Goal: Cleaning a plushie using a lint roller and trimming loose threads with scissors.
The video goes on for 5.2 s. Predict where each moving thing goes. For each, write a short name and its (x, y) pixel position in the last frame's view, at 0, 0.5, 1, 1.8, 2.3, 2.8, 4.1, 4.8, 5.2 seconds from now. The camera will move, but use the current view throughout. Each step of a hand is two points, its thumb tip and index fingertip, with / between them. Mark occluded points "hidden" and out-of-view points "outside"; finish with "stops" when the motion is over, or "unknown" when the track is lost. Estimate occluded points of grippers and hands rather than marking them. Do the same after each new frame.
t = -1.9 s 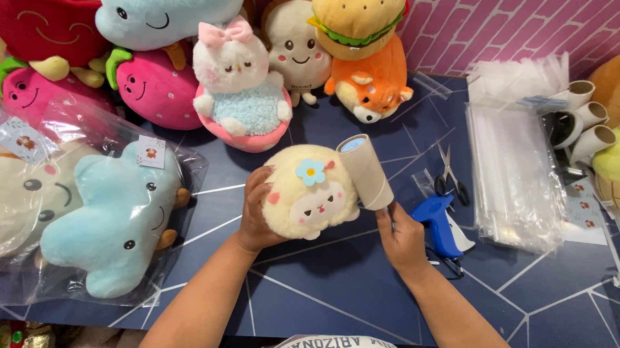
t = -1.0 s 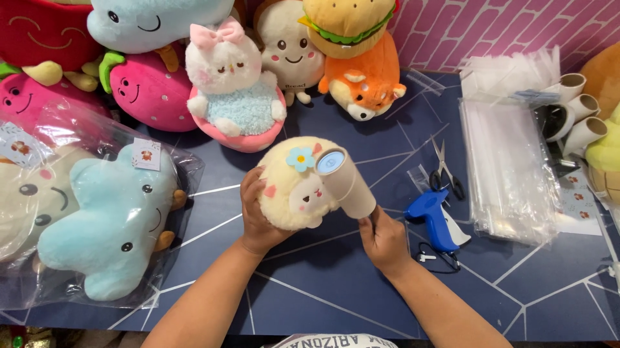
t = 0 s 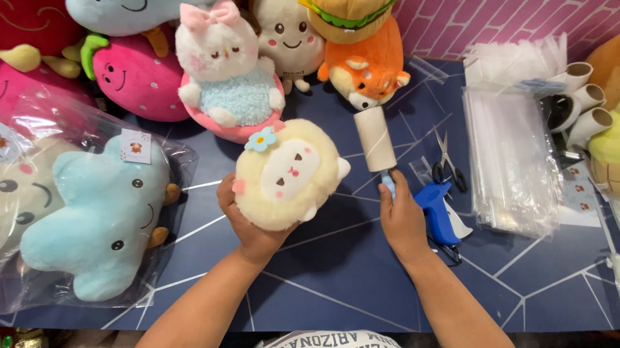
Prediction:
cream sheep plushie with blue flower: (289, 176) (289, 187) (280, 185) (291, 170) (291, 169) (281, 173) (289, 180) stops
lint roller with light blue handle: (379, 153) (359, 162) (355, 179) stops
black-handled scissors: (446, 160) (446, 160) (446, 160) (444, 149) (445, 148) (447, 148) (360, 199) (361, 199) (372, 203)
left hand: (300, 200)/(228, 182) (280, 229)/(244, 212) (293, 212)/(241, 202) (308, 203)/(241, 173) (293, 209)/(247, 185) (275, 213)/(250, 164) (289, 230)/(231, 178) (293, 227)/(234, 174) (291, 226)/(230, 179)
right hand: (384, 183)/(392, 171) (368, 193)/(372, 178) (452, 187)/(458, 184) (435, 166)/(444, 170) (441, 169)/(448, 170) (446, 167)/(455, 169) (367, 219)/(373, 195) (370, 216)/(372, 197) (379, 213)/(380, 199)

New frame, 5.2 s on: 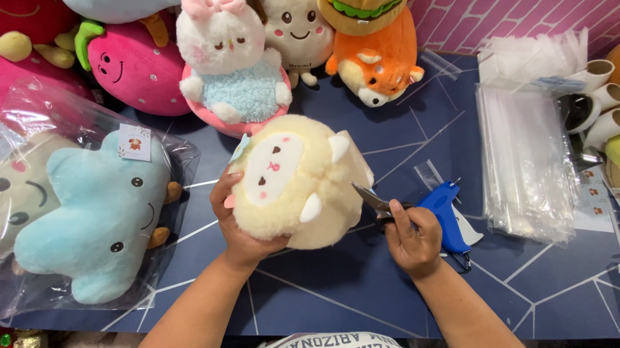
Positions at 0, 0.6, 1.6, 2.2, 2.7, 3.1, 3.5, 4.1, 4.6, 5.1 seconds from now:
cream sheep plushie with blue flower: (296, 182) (289, 180) (287, 178) (289, 178) (289, 182) (290, 181) (292, 175) (298, 183) (328, 204) (295, 176)
black-handled scissors: (384, 207) (371, 203) (402, 191) (378, 201) (372, 202) (380, 202) (446, 163) (451, 171) (458, 177) (458, 177)
left hand: (299, 231)/(235, 180) (302, 233)/(232, 193) (301, 228)/(230, 192) (307, 226)/(234, 187) (303, 240)/(237, 197) (301, 243)/(238, 199) (280, 207)/(223, 167) (299, 240)/(243, 193) (328, 248)/(297, 214) (300, 222)/(248, 182)
right hand: (390, 216)/(392, 203) (379, 220)/(382, 201) (403, 201)/(412, 185) (384, 215)/(393, 193) (382, 216)/(385, 197) (388, 213)/(393, 196) (444, 186)/(454, 167) (463, 190)/(459, 182) (353, 226)/(359, 225) (427, 234)/(457, 201)

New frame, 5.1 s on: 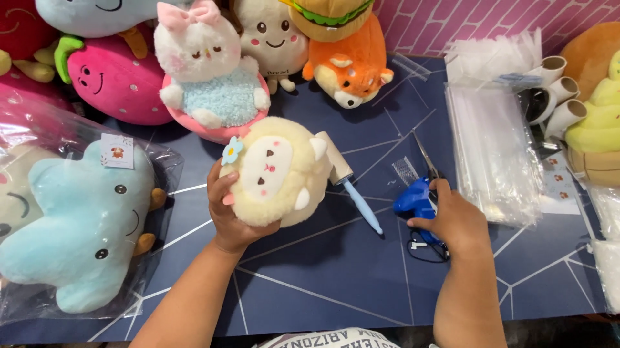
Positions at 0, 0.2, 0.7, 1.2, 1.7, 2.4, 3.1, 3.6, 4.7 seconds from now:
cream sheep plushie with blue flower: (277, 173) (270, 168) (278, 169) (281, 172) (279, 172) (278, 170) (290, 185) (285, 193) (277, 187)
lint roller with light blue handle: (346, 180) (346, 180) (359, 155) (341, 179) (336, 188) (335, 186) (357, 173) (350, 172) (340, 175)
blue tagging gun: (416, 202) (404, 197) stops
left hand: (284, 217)/(232, 180) (277, 213)/(222, 177) (292, 212)/(241, 182) (298, 213)/(254, 189) (299, 214)/(255, 187) (301, 212)/(253, 187) (297, 225)/(261, 181) (282, 235)/(257, 178) (235, 183)/(230, 164)
right hand: (408, 225)/(434, 192) (400, 209)/(402, 178) (369, 191)/(373, 178) (340, 214)/(331, 210) (334, 225)/(332, 230) (333, 220)/(323, 219) (369, 204)/(361, 208) (362, 201)/(358, 213) (356, 201)/(346, 220)

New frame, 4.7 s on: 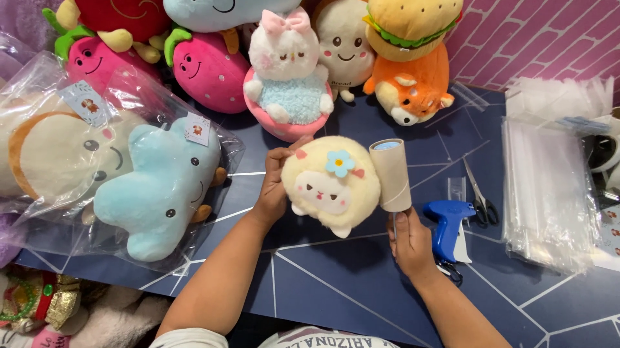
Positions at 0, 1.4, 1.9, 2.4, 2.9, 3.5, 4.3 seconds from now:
cream sheep plushie with blue flower: (331, 184) (326, 202) (324, 206) (321, 205) (324, 205) (329, 193) (335, 194)
lint roller with light blue handle: (392, 183) (379, 180) (379, 184) (371, 202) (378, 190) (385, 186) (388, 188)
left hand: (295, 173)/(295, 155) (290, 195)/(313, 156) (290, 198)/(316, 160) (291, 192)/(313, 162) (293, 193)/(308, 151) (293, 163)/(287, 155) (320, 234)/(320, 157)
right hand: (401, 211)/(387, 228) (392, 211)/(388, 226) (390, 214)/(386, 230) (388, 237)/(379, 236) (391, 216)/(381, 235) (391, 211)/(376, 224) (402, 216)/(385, 239)

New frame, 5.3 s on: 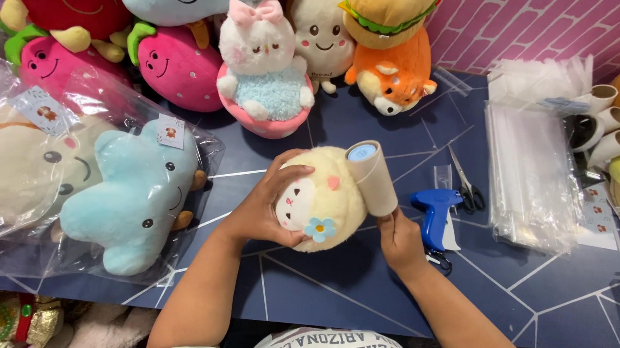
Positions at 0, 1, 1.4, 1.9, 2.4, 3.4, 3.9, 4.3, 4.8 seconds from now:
cream sheep plushie with blue flower: (320, 199) (326, 177) (323, 190) (328, 190) (307, 203) stops
lint roller with light blue handle: (375, 185) (374, 167) (381, 170) (387, 170) (355, 204) (361, 183) (361, 178) (360, 175) (360, 184)
left hand: (309, 243)/(311, 170) (321, 218)/(291, 140) (299, 216)/(322, 174) (309, 180)/(292, 153) (292, 168)/(286, 153) (292, 175)/(287, 151) (291, 174)/(286, 149) (291, 175)/(287, 149) (294, 165)/(290, 147)
right hand: (388, 212)/(380, 224) (389, 193)/(379, 213) (396, 195)/(387, 197) (413, 187)/(400, 220) (387, 209)/(387, 233) (390, 197)/(391, 219) (391, 194)/(390, 216) (390, 193)/(389, 213) (390, 201)/(389, 224)

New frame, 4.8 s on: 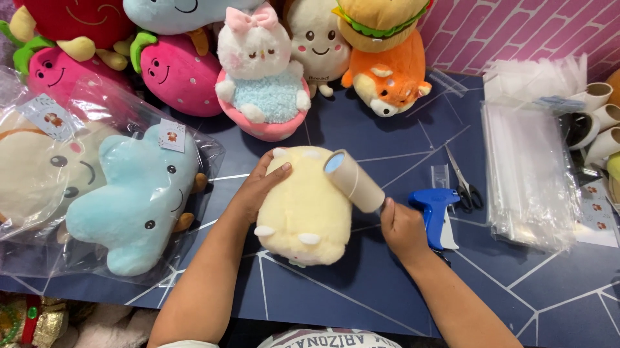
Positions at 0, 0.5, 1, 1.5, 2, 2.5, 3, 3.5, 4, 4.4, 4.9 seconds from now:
cream sheep plushie with blue flower: (304, 205) (307, 189) (302, 199) (303, 198) (298, 199) (293, 198) (301, 193) (321, 200) (313, 202) (323, 197) (298, 210)
lint roller with light blue handle: (358, 186) (363, 177) (351, 189) (334, 227) (339, 201) (352, 182) (360, 179) (365, 177) (360, 195) (380, 170) (335, 228)
left hand: (293, 167)/(289, 149) (284, 168)/(279, 137) (293, 176)/(286, 138) (290, 176)/(287, 140) (275, 175)/(279, 143) (265, 175)/(276, 143) (259, 166)/(270, 141) (301, 182)/(288, 140) (299, 170)/(292, 144) (300, 175)/(286, 148) (288, 169)/(283, 152)
right hand: (388, 202)/(388, 225) (387, 198)/(388, 223) (381, 204)/(379, 227) (367, 224)/(370, 242) (370, 214)/(371, 239) (375, 201)/(368, 233) (383, 198)/(372, 227) (386, 198)/(374, 235) (392, 209)/(386, 232) (401, 192)/(392, 222) (369, 223)/(371, 241)

